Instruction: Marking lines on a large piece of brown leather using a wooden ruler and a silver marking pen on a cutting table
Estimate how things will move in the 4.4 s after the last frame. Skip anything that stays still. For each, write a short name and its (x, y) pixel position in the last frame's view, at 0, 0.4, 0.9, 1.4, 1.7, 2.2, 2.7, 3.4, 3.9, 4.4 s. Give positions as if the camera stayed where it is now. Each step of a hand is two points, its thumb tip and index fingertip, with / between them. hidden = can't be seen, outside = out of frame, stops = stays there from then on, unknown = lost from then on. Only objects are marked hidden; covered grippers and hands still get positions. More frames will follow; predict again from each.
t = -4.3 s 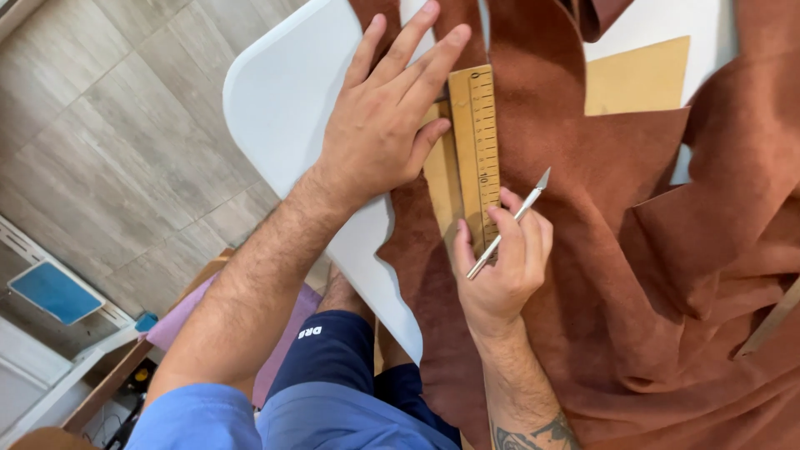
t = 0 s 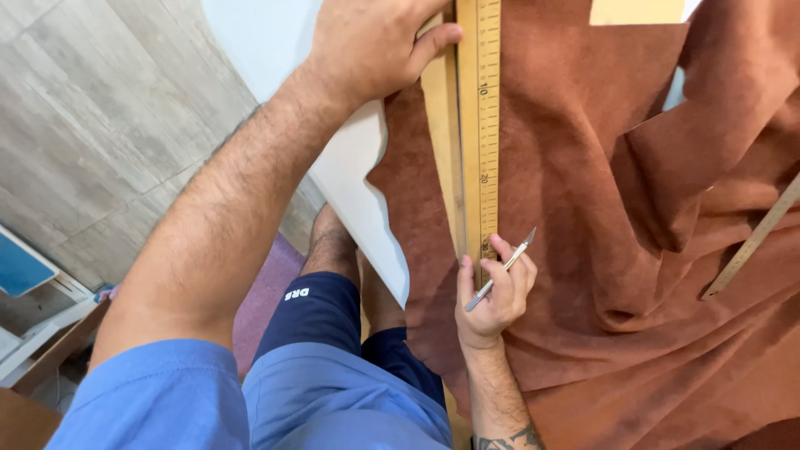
long wooden ruler: (480, 188) (488, 180) (502, 174) (504, 178) (508, 186) (502, 203) (489, 215) (505, 212) (504, 210) (489, 211)
silver pen-shaped craft knife: (501, 270) (500, 267) (506, 263) (506, 264) (507, 262) (515, 308) (507, 315) stops
left hand: (460, 29)/(436, 12) (470, 31)/outside (479, 20)/outside (478, 26)/outside (480, 29)/outside (477, 70)/outside (450, 63)/outside (477, 77)/outside (476, 73)/outside (448, 67)/outside
right hand: (471, 254)/(480, 266) (470, 252)/(482, 259) (480, 249)/(490, 258) (487, 247)/(492, 258) (490, 248)/(495, 255) (485, 286)/(502, 297) (488, 296)/(495, 310) (492, 291)/(498, 302) (492, 287)/(495, 305) (489, 291)/(496, 309)

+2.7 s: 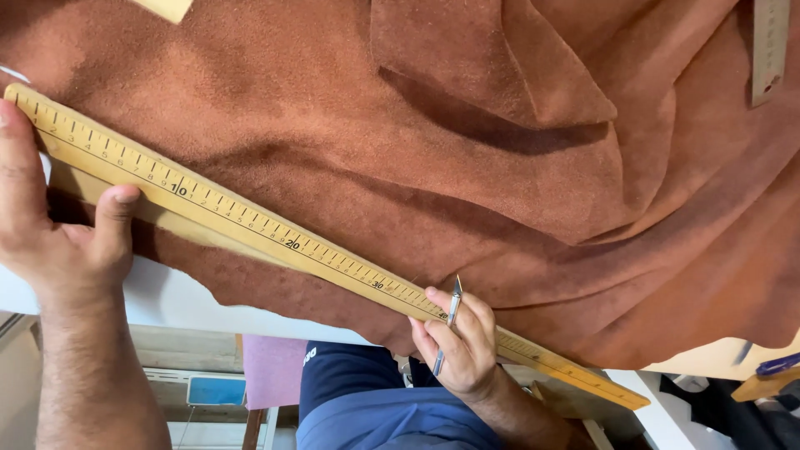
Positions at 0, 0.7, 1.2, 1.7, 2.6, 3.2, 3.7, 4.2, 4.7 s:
long wooden ruler: (325, 261) (325, 258) (323, 257) (324, 256) (315, 256) (290, 268) (291, 273) (273, 266) (286, 255)
silver pen-shaped craft knife: (448, 325) (446, 316) (443, 316) (449, 318) (430, 319) (428, 335) (425, 337) (428, 329) (432, 325)
left hand: (126, 182)/(4, 113) (125, 198)/outside (122, 194)/outside (126, 191)/(3, 118) (120, 194)/outside (134, 189)/(8, 108) (140, 185)/outside (14, 198)/outside (42, 192)/(19, 143)
right hand: (411, 320)/(430, 328) (412, 312)/(427, 319) (407, 310)/(427, 322) (412, 311)/(434, 323) (401, 307)/(413, 321) (395, 324)/(413, 338) (393, 327)/(411, 340) (395, 319)/(410, 329) (398, 314)/(411, 322)

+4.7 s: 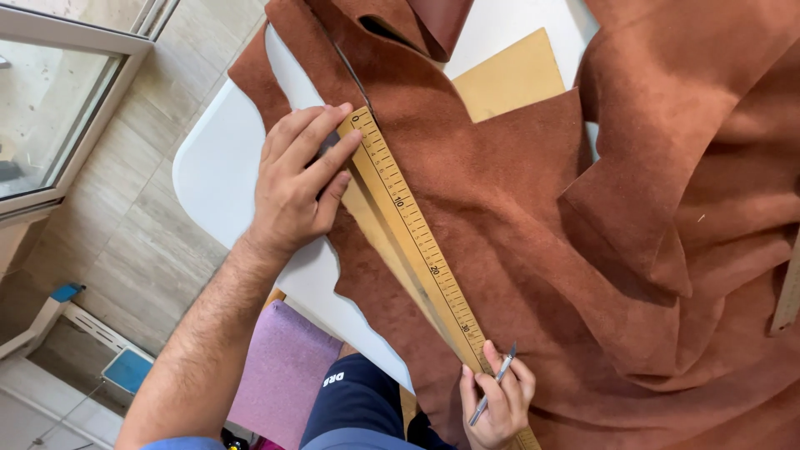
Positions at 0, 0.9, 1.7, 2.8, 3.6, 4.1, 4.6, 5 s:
long wooden ruler: (438, 276) (432, 271) (434, 275) (443, 276) (435, 279) (427, 265) (414, 245) (419, 244)
silver pen-shaped craft knife: (494, 385) (490, 382) (491, 381) (492, 382) (492, 382) (487, 308) (419, 170) (414, 163)
left hand: (348, 165)/(360, 135) (411, 220)/(378, 160) (412, 228)/(384, 163) (346, 145)/(305, 81) (387, 169)/(361, 150) (416, 222)/(377, 165) (411, 203)/(379, 157) (412, 204)/(383, 159)
right hand: (467, 363)/(475, 376) (464, 363)/(474, 371) (463, 364)/(473, 371) (465, 363)/(475, 371) (465, 366)/(475, 370) (490, 318)/(476, 279) (408, 151)/(402, 144) (402, 147)/(398, 142)

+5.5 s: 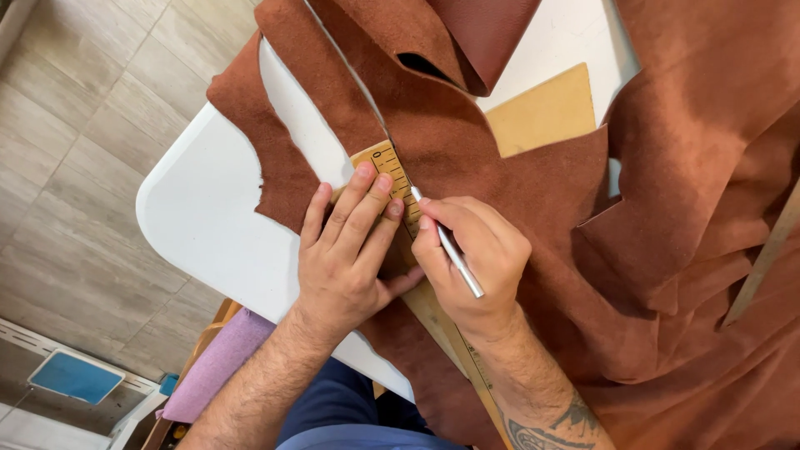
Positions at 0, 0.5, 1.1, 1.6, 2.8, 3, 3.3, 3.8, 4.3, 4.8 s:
long wooden ruler: (442, 312) (445, 313) (444, 308) (440, 311) (455, 307) (458, 309) (462, 310) (453, 308) (451, 309) (465, 325)
silver pen-shaped craft knife: (444, 238) (455, 238) (450, 228) (447, 233) (488, 313) (491, 324) (497, 334) (494, 335) (505, 359) (518, 384)
left hand: (429, 256)/(401, 202) (432, 255)/(400, 203) (430, 255)/(400, 202) (429, 251)/(401, 204) (444, 264)/(399, 208) (445, 267)/(397, 208) (446, 268)/(403, 206) (474, 321)/(425, 256) (470, 325)/(423, 257) (488, 334)/(424, 256)
right hand: (433, 215)/(425, 207) (442, 217)/(434, 206) (437, 206)/(428, 198) (433, 209)/(424, 205) (473, 293)/(467, 288) (477, 303)/(473, 296) (484, 315)/(480, 307) (479, 313)/(475, 308) (492, 343)/(487, 335) (506, 367)/(502, 361)

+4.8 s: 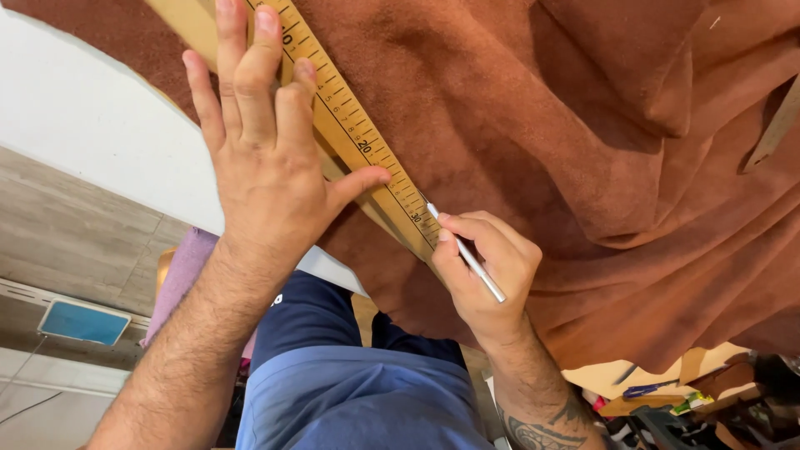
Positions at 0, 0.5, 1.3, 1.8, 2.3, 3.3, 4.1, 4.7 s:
long wooden ruler: (380, 172) (390, 178) (381, 167) (369, 192) (353, 164) (356, 160) stops
silver pen-shaped craft knife: (464, 249) (481, 280) (511, 264) (310, 12) outside outside outside outside
left hand: (409, 178)/(310, 78) (417, 177)/(306, 68) (408, 179)/(310, 70) (386, 161)/(309, 57) (380, 163)/(313, 61) (382, 167)/(312, 60) (390, 173)/(314, 91) (392, 167)/(312, 64)
right hand: (449, 230)/(443, 222) (468, 261)/(463, 253) (497, 245)/(490, 233) outside outside outside outside outside

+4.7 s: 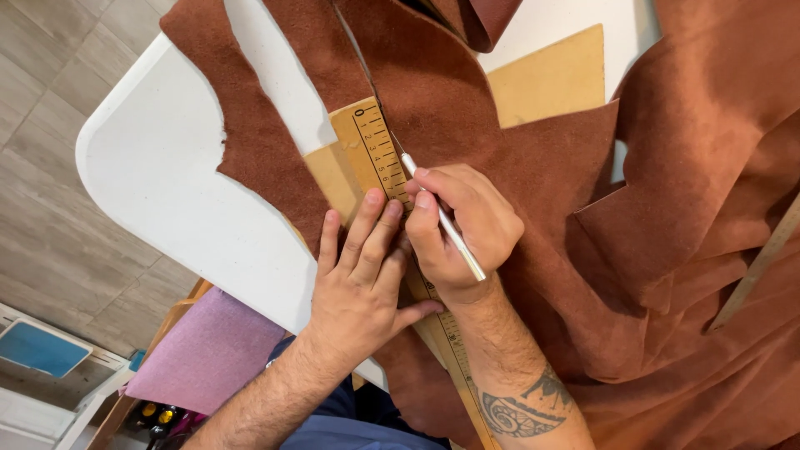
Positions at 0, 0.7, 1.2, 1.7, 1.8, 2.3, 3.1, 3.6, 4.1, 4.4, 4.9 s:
long wooden ruler: (434, 297) (432, 311) (429, 293) (429, 291) (429, 291) (428, 294) (429, 291) (438, 296) (446, 308) (446, 312) (452, 320)
silver pen-shaped craft knife: (439, 210) (429, 214) (455, 246) (437, 212) (436, 208) (435, 216) (472, 314) (494, 367) (506, 394) (510, 408) (513, 422)
left hand: (452, 302)/(413, 227) (450, 301)/(415, 223) (449, 306)/(411, 233) (452, 301)/(413, 228) (450, 301)/(412, 231) (451, 303)/(411, 235) (451, 304)/(410, 237) (462, 311)/(407, 237) (464, 320)/(406, 236) (465, 320)/(407, 238) (470, 333)/(406, 238)
right hand: (429, 190)/(417, 177) (418, 187)/(410, 178) (441, 220)/(430, 210) (428, 188)/(414, 177) (426, 183)/(411, 173) (423, 190)/(415, 184) (459, 288)/(451, 285) (482, 346)/(476, 338) (496, 375)/(489, 369) (499, 390)/(494, 383) (503, 403)/(497, 397)

